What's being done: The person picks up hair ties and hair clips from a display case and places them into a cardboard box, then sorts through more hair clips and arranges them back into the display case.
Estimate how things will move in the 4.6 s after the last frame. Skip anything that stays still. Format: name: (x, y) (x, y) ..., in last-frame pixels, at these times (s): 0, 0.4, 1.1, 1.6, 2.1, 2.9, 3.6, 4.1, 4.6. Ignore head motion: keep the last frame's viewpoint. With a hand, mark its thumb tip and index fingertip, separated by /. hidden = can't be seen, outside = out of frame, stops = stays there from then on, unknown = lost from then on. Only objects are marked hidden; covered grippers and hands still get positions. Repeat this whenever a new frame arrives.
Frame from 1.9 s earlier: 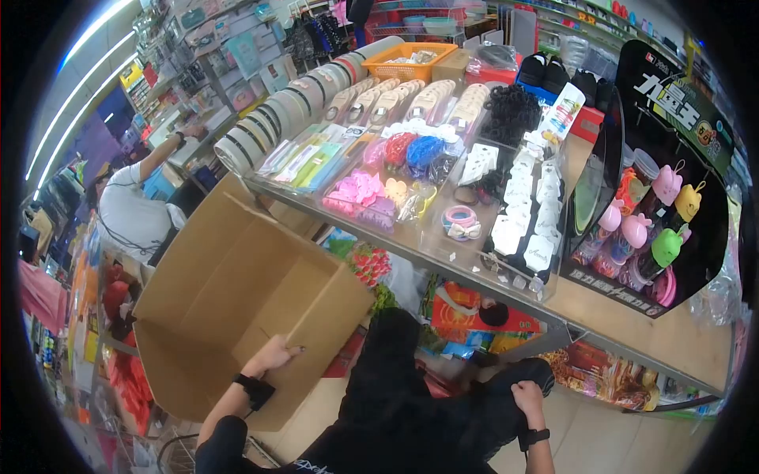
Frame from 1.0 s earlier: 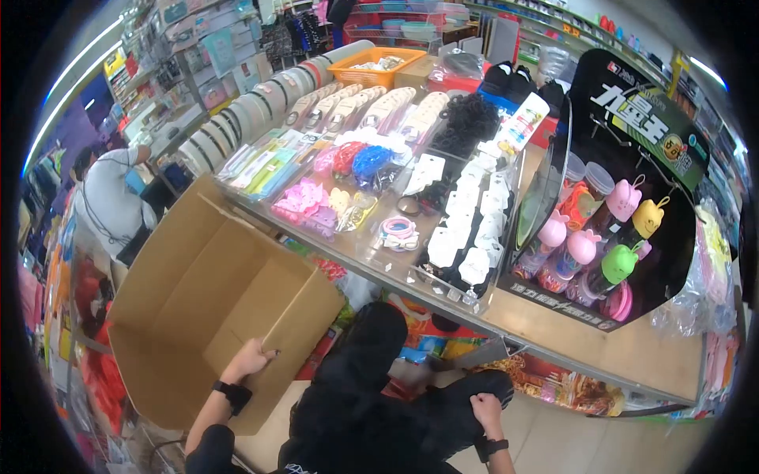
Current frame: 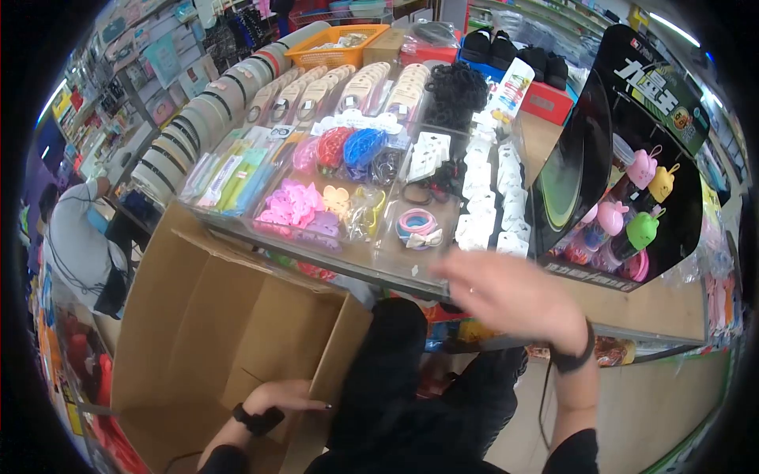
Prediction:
bunch of pink and blue hair ties: (417, 228) (405, 232) (410, 203) (377, 384) (376, 372) (394, 362) (314, 337) (282, 361) (270, 369)
left hand: (327, 404)/(324, 393) (332, 406)/(307, 408) (327, 409)/(325, 405) (369, 385)/(381, 358) (368, 380)/(386, 356) (388, 360)/(401, 341) (303, 339)/(312, 316) (280, 362)/(278, 352) (268, 370)/(264, 367)
right hand: (455, 289)/(447, 275) (412, 236)/(421, 231) (423, 222)/(426, 210) (392, 405)/(386, 389) (401, 401)/(381, 386) (409, 394)/(408, 369) (449, 380)/(451, 374) (529, 349)/(529, 346) (522, 343)/(522, 337)

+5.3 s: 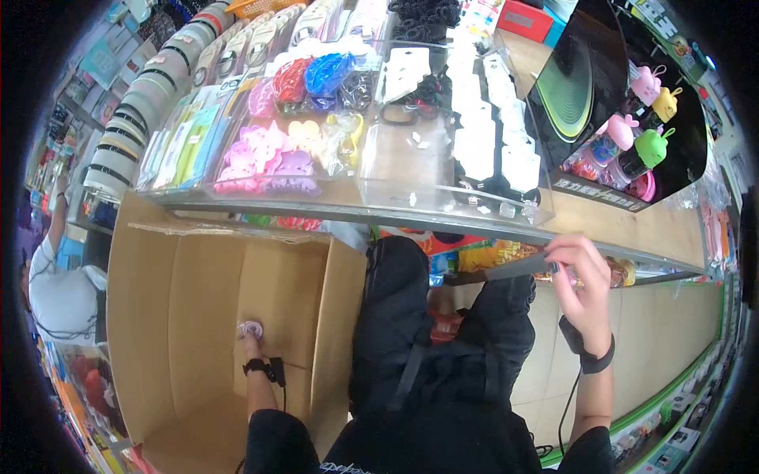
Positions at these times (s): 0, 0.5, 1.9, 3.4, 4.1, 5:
bunch of pink and blue hair ties: (250, 331) (250, 331) (275, 353) stops
carded black and red hair ties: (409, 85) (409, 85) (453, 19) (254, 310) (262, 321) (277, 331)
left hand: (249, 327)/(253, 326) (245, 329)/(246, 327) (226, 324)/(226, 319) (242, 311)/(239, 306) (254, 324)/(256, 328) (268, 316)/(279, 309)
right hand: (557, 265)/(557, 259) (464, 92)/(464, 79) (492, 4)/outside (522, 306)/(515, 292) (528, 291)/(524, 275) (576, 209)/(574, 207)

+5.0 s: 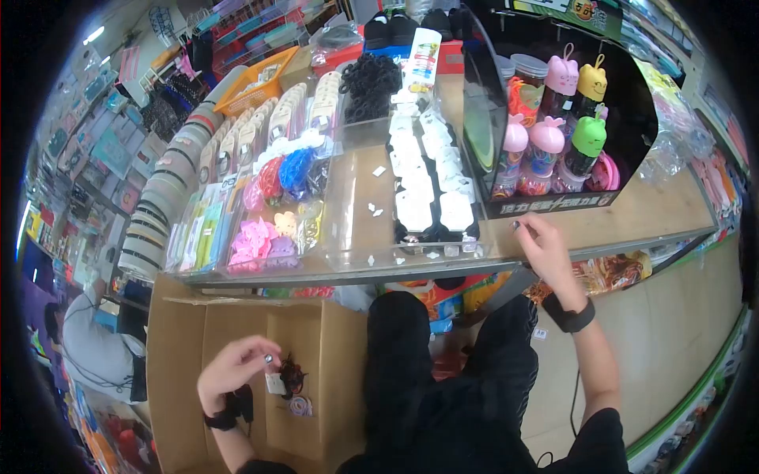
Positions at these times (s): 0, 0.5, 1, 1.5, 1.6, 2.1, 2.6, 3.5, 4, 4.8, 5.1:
carded black hair ties with pink beads: (406, 152) (406, 152) (406, 152) (406, 152) (406, 152) (411, 160) (412, 161) (350, 137) (232, 343) (274, 342) (271, 343)
left hand: (268, 357)/(277, 353) (393, 122)/(393, 109) (398, 124)/(400, 119) (415, 147)/(421, 133) (414, 155)/(422, 138) (399, 174)/(414, 145) (403, 174)/(418, 149) (332, 139)/(327, 119) (222, 348)/(219, 333) (266, 344)/(259, 336) (261, 366)/(273, 357)
right hand: (518, 229)/(517, 227) (533, 218)/(532, 216) (533, 219)/(533, 219) (530, 221)/(530, 219) stops

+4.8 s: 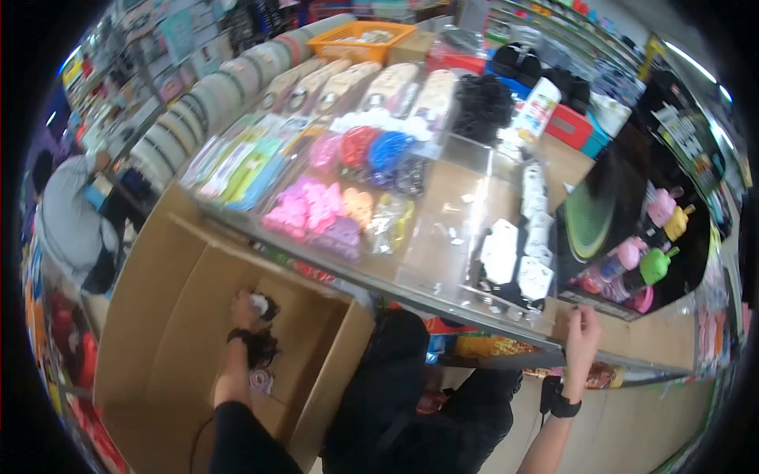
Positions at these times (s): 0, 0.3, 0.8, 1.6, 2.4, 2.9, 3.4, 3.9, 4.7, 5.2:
carded black hair ties with pink beads: (262, 307) (276, 321) stops
bunch of black hair ties on white cards: (498, 254) (498, 254) (498, 254) (493, 251) (542, 232) (249, 318) (261, 312) (273, 314) hidden hidden
left hand: (254, 305)/(250, 294) (270, 355)/(284, 346) (526, 248)/(542, 208) (491, 258)/(504, 223) (541, 224)/(554, 195) (241, 319)/(246, 306) (268, 317)/(261, 305) (262, 333)/(261, 328) (546, 195)/(525, 187) (548, 190)/(535, 188)

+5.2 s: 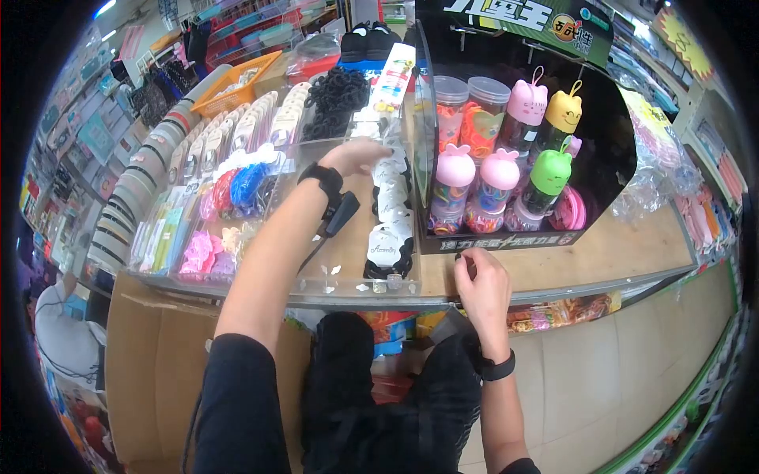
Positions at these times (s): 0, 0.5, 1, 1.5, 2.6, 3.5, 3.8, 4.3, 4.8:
bunch of black hair ties on white cards: (390, 180) (393, 185) (391, 179) (394, 175) (343, 132) (191, 356) (220, 334) (236, 339) (237, 337)
left hand: (394, 150)/(388, 154) (396, 185)/(389, 156) (388, 190)/(390, 156) (388, 186)/(392, 157) (336, 138)/(322, 106) (185, 356)/(180, 330) (221, 336)/(217, 327) (226, 323)/(224, 323) (211, 342)/(216, 336)

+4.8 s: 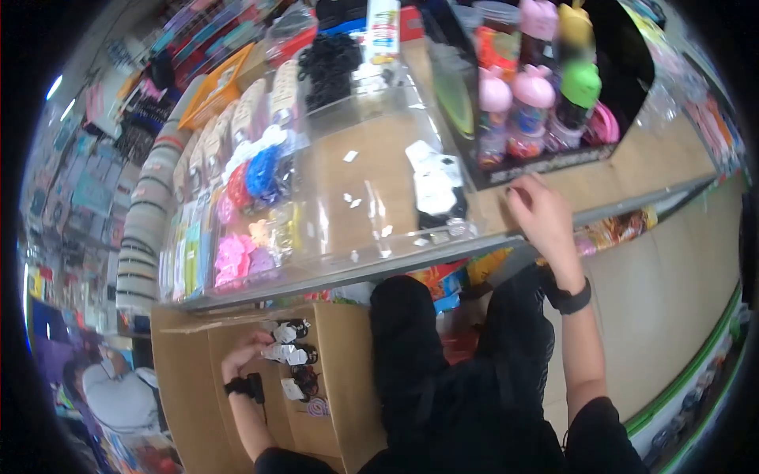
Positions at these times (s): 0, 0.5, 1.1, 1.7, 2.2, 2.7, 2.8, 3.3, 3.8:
bunch of black hair ties on white cards: (436, 190) (436, 190) (439, 192) (438, 192) (260, 344) (286, 338) (295, 335) stops
left hand: (267, 348)/(269, 340) (400, 198)/(414, 156) (441, 186)/(450, 154) (435, 178)/(434, 159) (239, 336)/(216, 314) (282, 338)/(274, 336) (293, 333)/(285, 332) (297, 327)/(282, 324) (262, 332)/(255, 328)

